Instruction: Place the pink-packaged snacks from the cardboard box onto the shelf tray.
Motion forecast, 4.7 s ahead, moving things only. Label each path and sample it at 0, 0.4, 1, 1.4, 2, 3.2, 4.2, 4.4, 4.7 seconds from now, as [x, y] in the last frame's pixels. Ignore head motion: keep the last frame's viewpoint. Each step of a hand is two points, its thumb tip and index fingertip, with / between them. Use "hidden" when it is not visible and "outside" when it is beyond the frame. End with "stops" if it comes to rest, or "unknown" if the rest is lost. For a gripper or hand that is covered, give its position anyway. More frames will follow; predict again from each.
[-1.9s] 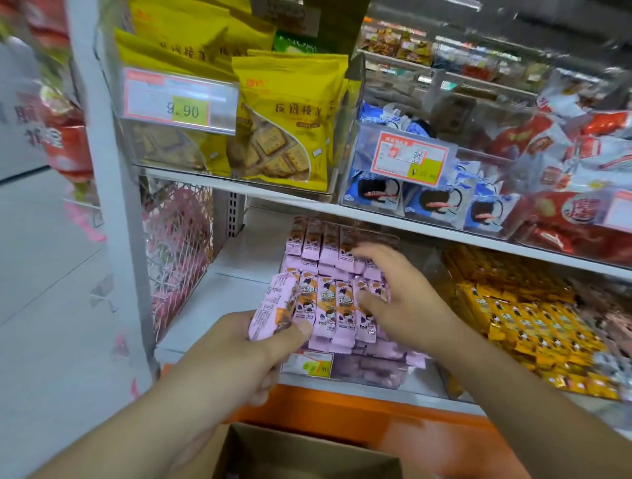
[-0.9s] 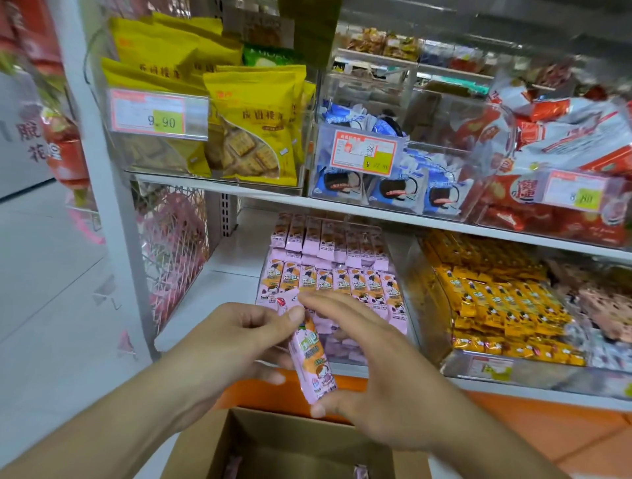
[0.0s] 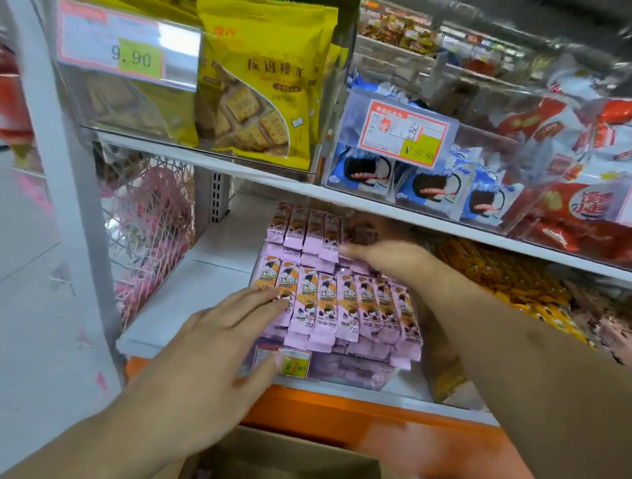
pink snack packet: outside outside outside outside outside [344, 419] [374, 254] [365, 243] [364, 243]
pink snack packet: hidden hidden outside outside outside [290, 438] [273, 362] [271, 354] [278, 359]
left hand: [281, 355]/[286, 295] [285, 358]/[296, 292] [178, 464]/[189, 438] [177, 468]/[191, 443] [178, 470]/[181, 444] [335, 438]/[346, 437] [321, 335]/[303, 340] [308, 351]/[288, 330] [318, 330]/[298, 326]
right hand: [325, 244]/[350, 247] [356, 260]/[359, 228] outside outside/[201, 454] outside [354, 377]/[365, 316] [372, 268]/[389, 261] [364, 254]/[383, 260] [382, 278]/[383, 242]

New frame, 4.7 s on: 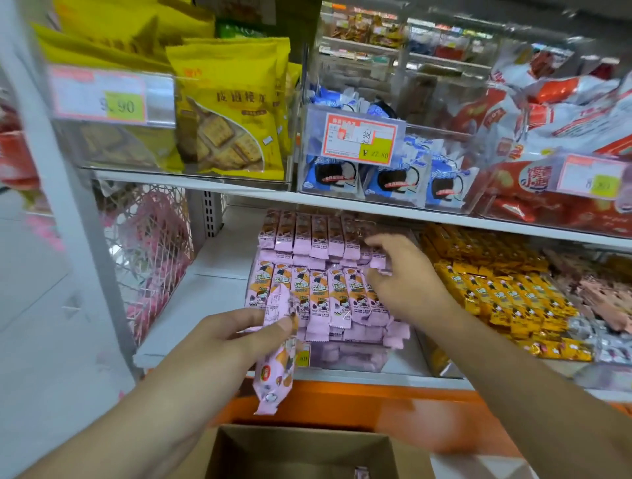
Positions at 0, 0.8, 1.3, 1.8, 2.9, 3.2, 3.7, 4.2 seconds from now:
pink snack packet: [276, 349] [321, 334] [326, 359] [375, 256] [365, 238] stops
pink snack packet: [361, 473] [361, 473] [361, 473] [361, 473] [361, 473] [361, 473] outside outside
left hand: [305, 317]/[291, 318] [321, 344]/[319, 358] [320, 347]/[328, 363] [296, 341]/[300, 288] outside/[354, 467] outside/[351, 475] outside outside
right hand: [366, 267]/[363, 235] [320, 407]/[343, 364] [326, 417]/[332, 316] [373, 265]/[393, 246] [431, 478]/[420, 464] outside/[396, 452] outside/[396, 454] outside/[395, 458]

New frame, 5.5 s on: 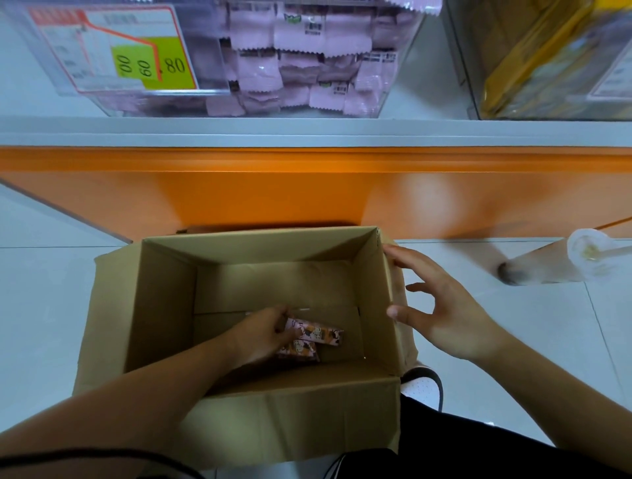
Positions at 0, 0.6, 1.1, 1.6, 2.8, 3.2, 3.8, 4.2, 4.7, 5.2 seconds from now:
pink snack packet: [313, 332] [287, 287] hidden hidden hidden outside outside stops
pink snack packet: [294, 351] [214, 363] hidden hidden hidden hidden hidden hidden hidden hidden
left hand: [300, 330]/[295, 328] [258, 272]/[252, 277] unknown
right hand: [388, 306]/[387, 246] [415, 248]/[352, 160] unknown

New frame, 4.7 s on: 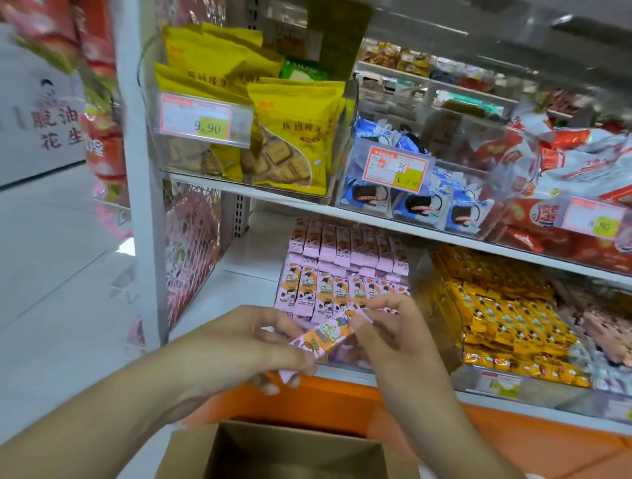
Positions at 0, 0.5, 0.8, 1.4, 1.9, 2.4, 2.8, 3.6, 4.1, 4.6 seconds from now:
pink snack packet: [324, 338] [299, 304] [288, 277] [297, 281] stops
left hand: [312, 364]/[305, 347] [308, 326]/[295, 336] [264, 274]/[261, 289] [300, 316]/[316, 271] [317, 347]/[321, 300] [311, 355]/[312, 316] [321, 344]/[324, 305] [306, 250]/[303, 235] [321, 252]/[319, 234] [345, 264]/[345, 245]
right hand: [354, 316]/[362, 306] [277, 356]/[299, 274] [275, 301]/[293, 248] [373, 343]/[375, 273] [381, 365]/[385, 291] [363, 370]/[350, 294] [355, 360]/[351, 288] [381, 271]/[391, 245] [366, 267]/[369, 244] [361, 269]/[362, 244]

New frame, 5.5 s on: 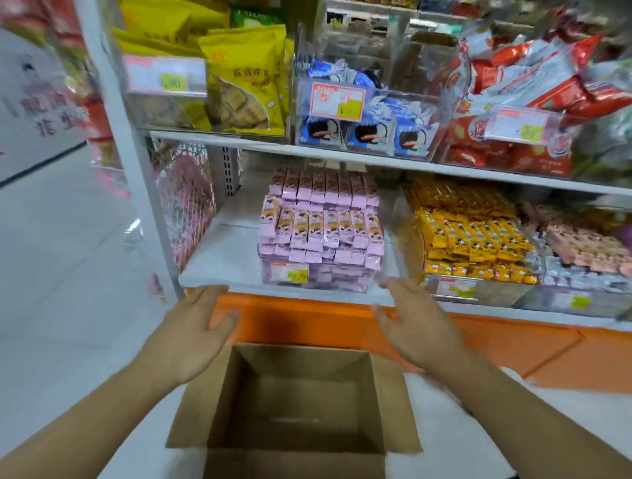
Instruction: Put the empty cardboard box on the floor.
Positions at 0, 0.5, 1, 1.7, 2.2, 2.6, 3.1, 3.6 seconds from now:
open cardboard box: [298, 407] [299, 446] [251, 478] outside outside outside outside outside
left hand: [236, 312]/[228, 287] [242, 396]/[233, 352] [86, 428]/[73, 374] unknown
right hand: [375, 303]/[380, 284] [353, 387]/[362, 363] [263, 358]/[265, 325] outside outside outside outside outside

